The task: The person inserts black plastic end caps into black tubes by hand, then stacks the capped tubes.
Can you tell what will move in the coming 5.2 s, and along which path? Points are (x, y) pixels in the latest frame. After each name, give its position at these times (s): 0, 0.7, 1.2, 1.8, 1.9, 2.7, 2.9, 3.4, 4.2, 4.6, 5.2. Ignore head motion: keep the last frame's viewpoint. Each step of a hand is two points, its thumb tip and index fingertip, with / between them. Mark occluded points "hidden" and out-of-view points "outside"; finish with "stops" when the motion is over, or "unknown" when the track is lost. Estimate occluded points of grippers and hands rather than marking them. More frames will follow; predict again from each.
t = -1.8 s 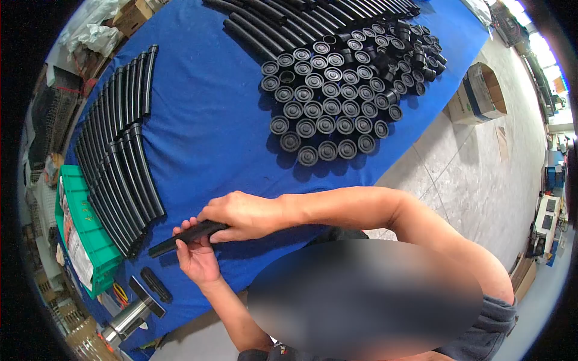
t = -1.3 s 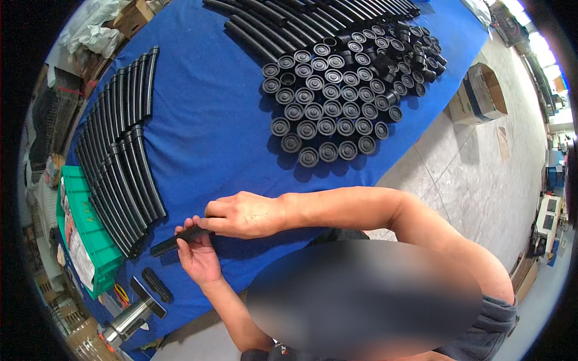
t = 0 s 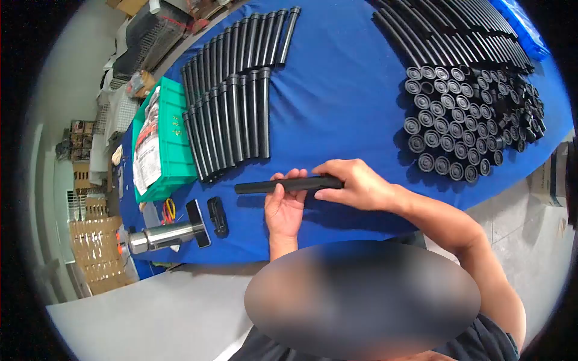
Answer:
black tube with end cap: (289, 185) (290, 183) (286, 185) (282, 186) (283, 186) (305, 195) (316, 207) (301, 83) (292, 41) (295, 42) (299, 38)
left hand: (275, 186)/(279, 175) (277, 185)/(280, 175) (275, 186)/(280, 175) (276, 184)/(278, 174) (276, 185)/(278, 175) (253, 216)/(244, 201) (290, 226)/(286, 202) (299, 100)/(293, 89) (293, 47)/(287, 39) (300, 48)/(288, 38) (302, 46)/(295, 35)
right hand: (325, 191)/(316, 175) (324, 192)/(322, 180) (322, 190)/(315, 172) (323, 191)/(313, 174) (324, 192)/(317, 172) (338, 161)/(339, 164) (337, 175)/(339, 175) (329, 172)/(323, 160) (326, 175)/(323, 175) stops

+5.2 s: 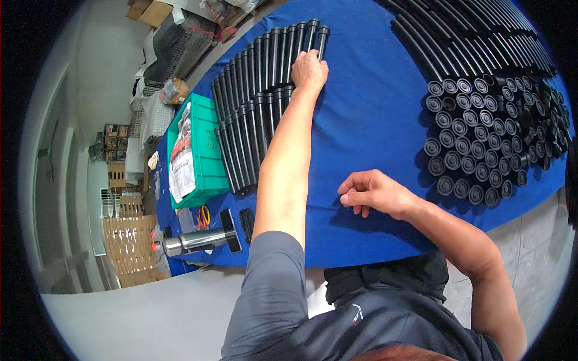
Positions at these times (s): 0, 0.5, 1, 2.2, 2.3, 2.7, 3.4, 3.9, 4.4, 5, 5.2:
plain black tube: hidden hidden hidden hidden hidden hidden (432, 30) (356, 44) (358, 66) stops
left hand: (323, 62)/(315, 51) (319, 47)/(314, 44) (311, 32)/(300, 34) (320, 55)/(318, 38) (321, 55)/(319, 38) (377, 31)/(369, 17) (446, 27)/(419, 8) (374, 56)/(363, 42) (364, 63)/(350, 62) stops
right hand: (342, 200)/(341, 198) (344, 198)/(342, 199) (343, 199)/(340, 199) (344, 200)/(342, 200) (344, 202)/(342, 202) (340, 208)/(341, 206) (341, 201)/(333, 197) (367, 261)/(368, 258) (487, 22)/(476, 33) (485, 21)/(475, 35) (482, 23)/(474, 35)

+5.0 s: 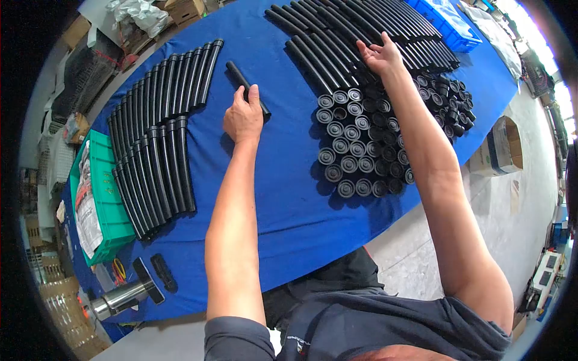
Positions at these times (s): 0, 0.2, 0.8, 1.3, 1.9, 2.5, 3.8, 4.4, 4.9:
plain black tube: (247, 89) (248, 88) (248, 89) (248, 88) (236, 99) stops
pair of black tubes: hidden (348, 32) (341, 24) (343, 11) (255, 71) (251, 94) stops
pair of black tubes: hidden hidden hidden hidden hidden hidden (366, 31) (368, 25) (366, 17)
left hand: (256, 85)/(241, 89) (256, 85)/(241, 89) (254, 86)/(240, 89) (259, 93)/(249, 83) (239, 98)/(230, 85) (264, 95)/(267, 93) (270, 97)/(266, 95) stops
right hand: (383, 33)/(370, 47) (380, 36)/(369, 47) (369, 35)/(357, 39) (373, 29)/(365, 29) (286, 77)/(282, 78) (278, 119)/(275, 113) (403, 28)/(398, 37) (395, 28)/(391, 33) (391, 26)/(389, 29)

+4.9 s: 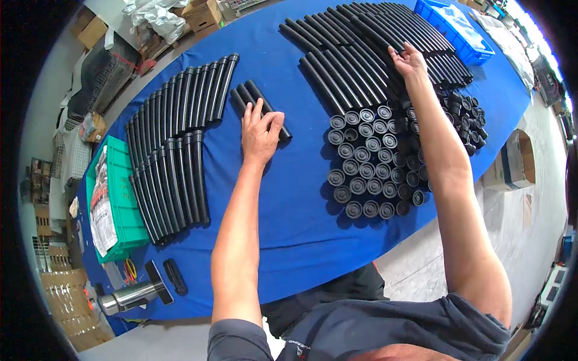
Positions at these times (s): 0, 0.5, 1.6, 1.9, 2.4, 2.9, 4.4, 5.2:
pair of black tubes: (379, 32) (364, 26) (279, 103) stops
small bunch of black tubes: hidden hidden hidden hidden hidden hidden (396, 21) (287, 73)
left hand: (284, 117)/(280, 113) (283, 117)/(278, 113) (281, 118)/(280, 105) (285, 127)/(290, 111) (284, 126)/(287, 113) (284, 126)/(286, 112) (284, 127)/(286, 112) (291, 131)/(277, 106)
right hand: (404, 42)/(402, 44) (398, 35)/(399, 39) (294, 123)/(296, 116) (295, 127)/(296, 118) (420, 45)/(407, 54) (436, 48)/(427, 58) (430, 34)/(427, 36) (328, 73)/(323, 74)

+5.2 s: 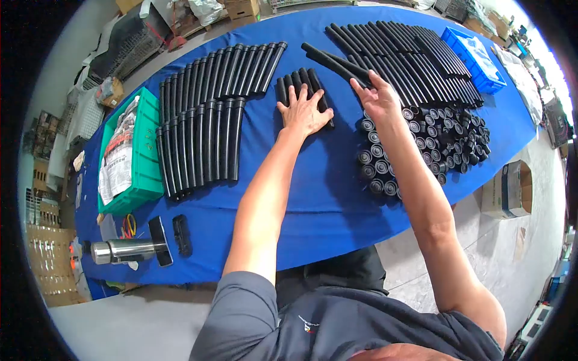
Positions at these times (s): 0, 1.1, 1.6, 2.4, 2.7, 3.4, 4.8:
plain black tube: (284, 103) (273, 133) (271, 163) (271, 167) (271, 167) (271, 167) (281, 155)
pair of black tubes: (299, 100) (290, 127) (288, 157) (287, 158) (287, 158) (287, 158) (299, 154)
pair of black tubes: (318, 97) (305, 122) (306, 147) (307, 151) (307, 151) (307, 151) (322, 154)
small bunch of black tubes: (338, 65) (329, 123) (335, 155) (342, 160) (338, 161) (335, 153) (349, 157)
left hand: (330, 113)/(320, 91) (321, 131)/(311, 109) (319, 171)/(315, 148) (357, 174)/(355, 163) (354, 174)/(352, 157) (352, 167)/(353, 156) (319, 199)/(315, 165)
right hand: (371, 71)/(366, 72) (338, 142)/(340, 138) (341, 192)/(341, 180) (352, 200)/(350, 185) (362, 217)/(354, 202) (334, 208)/(329, 202) (294, 127)/(296, 114)

